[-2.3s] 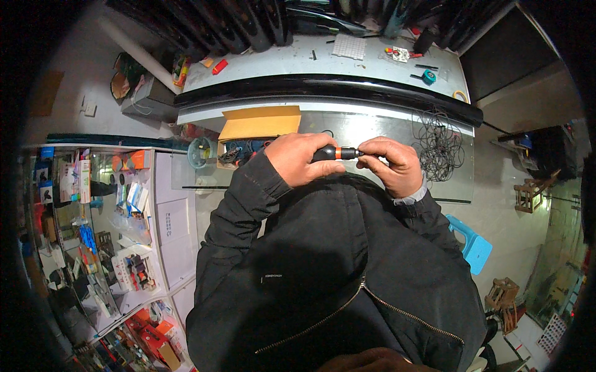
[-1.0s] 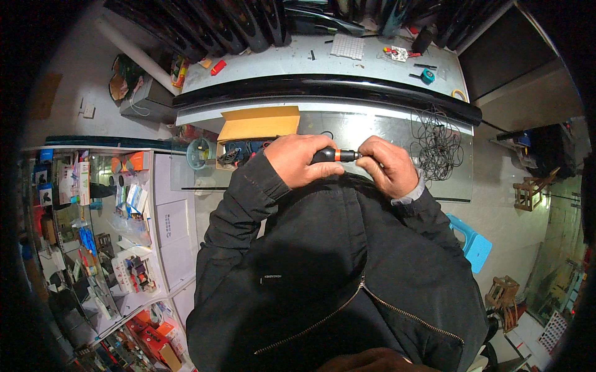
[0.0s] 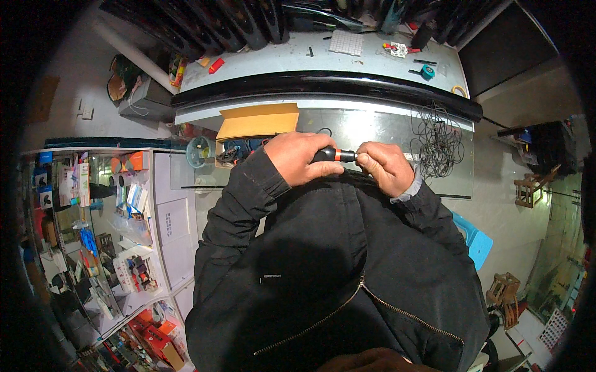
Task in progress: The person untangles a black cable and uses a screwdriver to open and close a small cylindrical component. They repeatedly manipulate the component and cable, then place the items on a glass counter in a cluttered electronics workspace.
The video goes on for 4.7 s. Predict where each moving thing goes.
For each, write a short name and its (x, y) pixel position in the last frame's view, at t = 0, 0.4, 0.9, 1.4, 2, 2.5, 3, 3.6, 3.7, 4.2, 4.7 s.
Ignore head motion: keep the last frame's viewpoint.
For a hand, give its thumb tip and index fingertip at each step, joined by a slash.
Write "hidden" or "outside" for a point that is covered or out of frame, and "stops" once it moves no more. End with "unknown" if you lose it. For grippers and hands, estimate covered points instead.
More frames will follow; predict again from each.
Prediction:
black car power plug with orange ring and cable: (335, 155) (336, 151) (337, 153) (337, 151) (336, 149) (335, 146) (334, 146) (336, 146) (336, 146) (283, 75) (196, 95)
left hand: (340, 172)/(329, 151) (339, 168)/(332, 147) (338, 169)/(332, 147) (339, 167)/(332, 146) (339, 165)/(331, 144) (338, 162)/(329, 141) (337, 163)/(330, 142) (339, 162)/(332, 141) (338, 161)/(333, 141) (256, 79)/(306, 75) (180, 94)/(203, 81)
right hand: (358, 160)/(363, 160) (358, 161)/(361, 149) (358, 164)/(361, 158) (360, 158)/(363, 152) (361, 158)/(360, 146) (354, 152)/(355, 155) (357, 153)/(361, 149) (352, 145)/(355, 139) (353, 142)/(353, 138) (317, 158)/(315, 119) (356, 127)/(352, 120)

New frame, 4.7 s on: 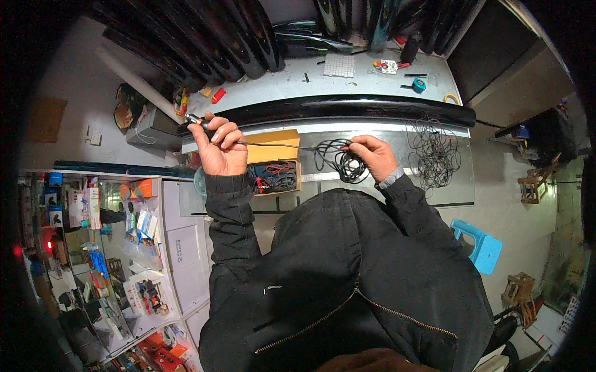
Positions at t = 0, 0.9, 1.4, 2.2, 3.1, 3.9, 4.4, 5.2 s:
black car power plug with orange ring and cable: (202, 126) (291, 129) (214, 125) (155, 153) (304, 114) (326, 155) (320, 137) (335, 160)
left hand: (187, 126)/(207, 113) (312, 140)/(307, 128) (233, 122)/(229, 116) (152, 148)/(159, 145) (286, 113)/(316, 114) (328, 160)/(323, 155) (325, 142)/(322, 138) (327, 160)/(337, 166)
right hand: (351, 148)/(348, 141) (358, 151)/(356, 132) (375, 141)/(371, 130) (409, 139)/(409, 132) (326, 191)/(322, 187) (348, 145)/(354, 141) (340, 142)/(344, 143) (338, 174)/(335, 167)

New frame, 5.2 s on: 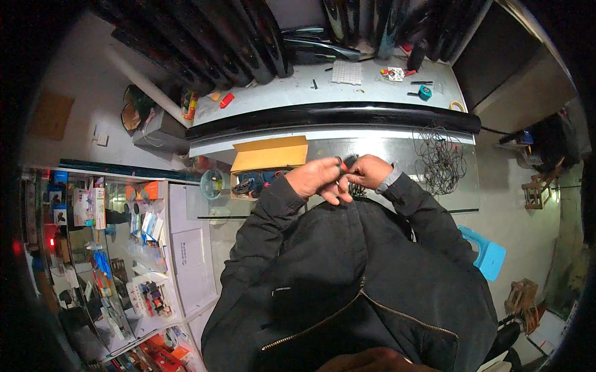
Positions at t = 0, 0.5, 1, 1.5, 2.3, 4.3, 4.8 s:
black car power plug with orange ring and cable: (345, 166) (327, 140) (312, 131) (339, 169) (316, 130) (315, 129) (284, 121)
left hand: (337, 167)/(347, 173) (330, 144)/(335, 143) (300, 129)/(321, 124) (341, 178)/(341, 177) (308, 129)/(322, 121) (315, 134)/(319, 124) (285, 125)/(291, 111)
right hand: (346, 181)/(344, 174) (340, 163)/(338, 157) (332, 178)/(339, 187) (355, 158)/(360, 154) (334, 168)/(339, 178) (333, 174)/(328, 159) (340, 166)/(340, 153)

